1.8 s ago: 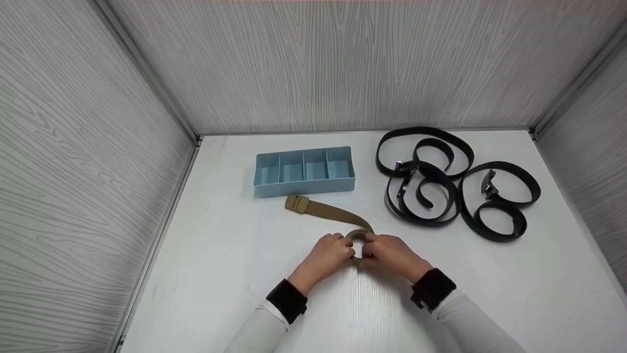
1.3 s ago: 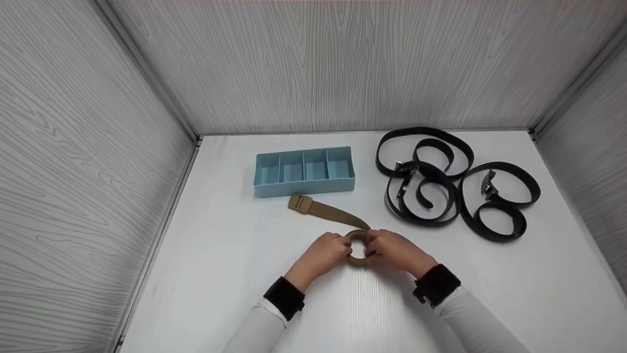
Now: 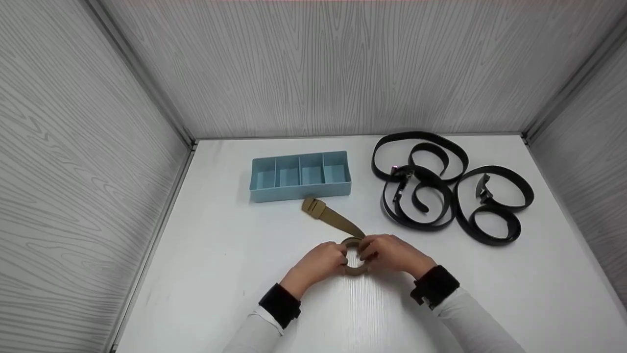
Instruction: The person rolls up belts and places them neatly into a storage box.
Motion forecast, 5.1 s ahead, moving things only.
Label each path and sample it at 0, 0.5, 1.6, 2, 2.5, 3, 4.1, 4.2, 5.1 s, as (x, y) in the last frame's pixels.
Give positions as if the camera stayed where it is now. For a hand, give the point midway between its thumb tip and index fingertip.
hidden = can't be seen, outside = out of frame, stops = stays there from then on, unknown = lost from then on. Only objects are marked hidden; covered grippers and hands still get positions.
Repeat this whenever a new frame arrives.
right hand: (359, 260) (358, 264) (372, 243) (380, 243) (363, 240) (356, 253) stops

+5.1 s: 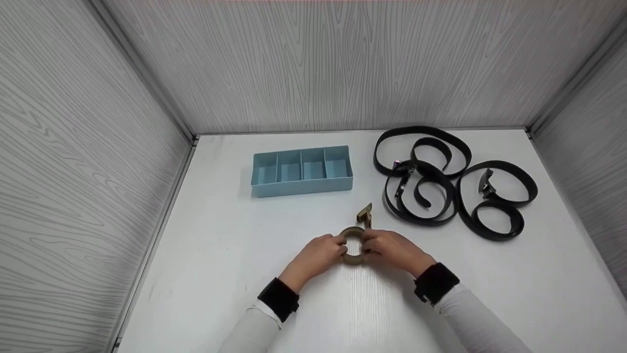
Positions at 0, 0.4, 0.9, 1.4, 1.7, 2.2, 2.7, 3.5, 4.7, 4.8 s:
left hand: (341, 250) (341, 251) (340, 255) (336, 251) (336, 252) (337, 255) (336, 255) (336, 252) (349, 233) (349, 232)
right hand: (359, 251) (358, 250) (357, 252) (358, 252) (355, 239) (364, 233) (362, 229) (358, 245) (358, 232) (359, 232)

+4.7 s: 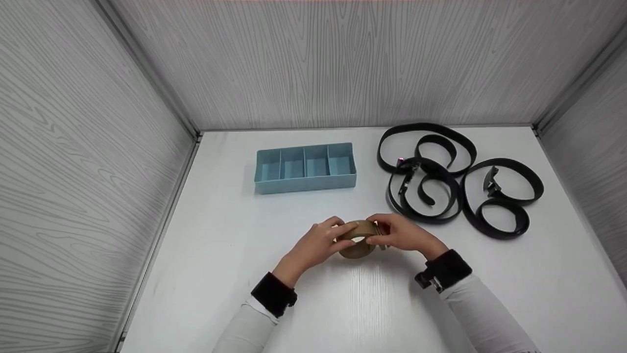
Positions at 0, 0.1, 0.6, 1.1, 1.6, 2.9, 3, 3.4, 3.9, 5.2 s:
tan canvas belt: (359, 238) (359, 239) (353, 236) (316, 206) (287, 182) (280, 171) (279, 171) (275, 167) (260, 165) (260, 165)
left hand: (352, 230) (352, 229) (343, 224) (305, 198) (276, 173) (274, 161) (275, 164) (272, 167) (296, 174) (301, 184)
right hand: (361, 230) (362, 229) (357, 224) (367, 221) (358, 196) (355, 193) (355, 192) (355, 193) (355, 193) (412, 210)

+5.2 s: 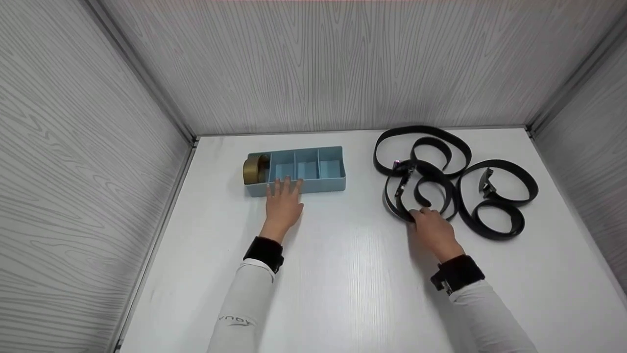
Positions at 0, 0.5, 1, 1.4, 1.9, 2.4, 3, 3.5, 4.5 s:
black leather belt: (420, 194) (403, 207) (377, 226) (375, 229) (371, 251) (364, 250) (343, 265) (338, 278) (325, 288)
left hand: (298, 188) (343, 218) (350, 212) (339, 201) (304, 208) (272, 214) (224, 225) (226, 216) (343, 219)
right hand: (408, 213) (385, 233) (363, 251) (403, 206) (425, 217) (443, 228) (457, 226) (435, 217) (389, 234)

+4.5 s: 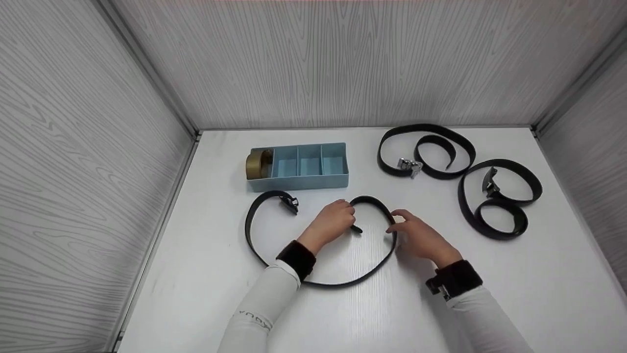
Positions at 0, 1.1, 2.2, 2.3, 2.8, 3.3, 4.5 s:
black leather belt: (326, 284) (291, 263) (334, 267) (334, 267) (337, 265) (337, 268) (328, 274)
left hand: (345, 216) (359, 229) (357, 220) (357, 217) (359, 216) (360, 215) (347, 205)
right hand: (391, 232) (389, 224) (379, 226) (379, 227) (374, 214) (377, 207) (366, 212)

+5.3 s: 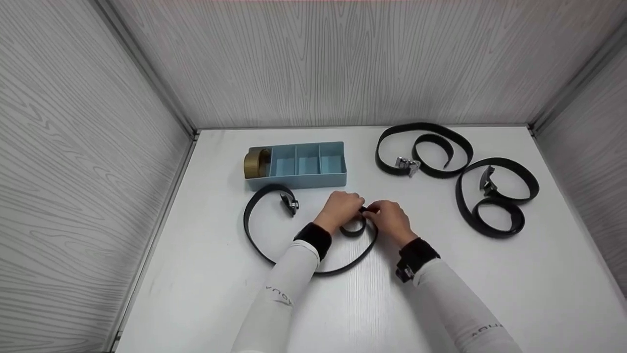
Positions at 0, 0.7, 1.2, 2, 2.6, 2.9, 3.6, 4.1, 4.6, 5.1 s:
black leather belt: (325, 274) (327, 267) (326, 267) (325, 269) (328, 266) (332, 264) stops
left hand: (355, 206) (343, 207) (343, 208) (341, 214) (347, 211) (348, 215) (350, 213) (354, 213) (350, 214) (351, 209)
right hand: (360, 207) (366, 215) (364, 214) (360, 213) (361, 216) (370, 221) (372, 219) (373, 216) (372, 217) (363, 215)

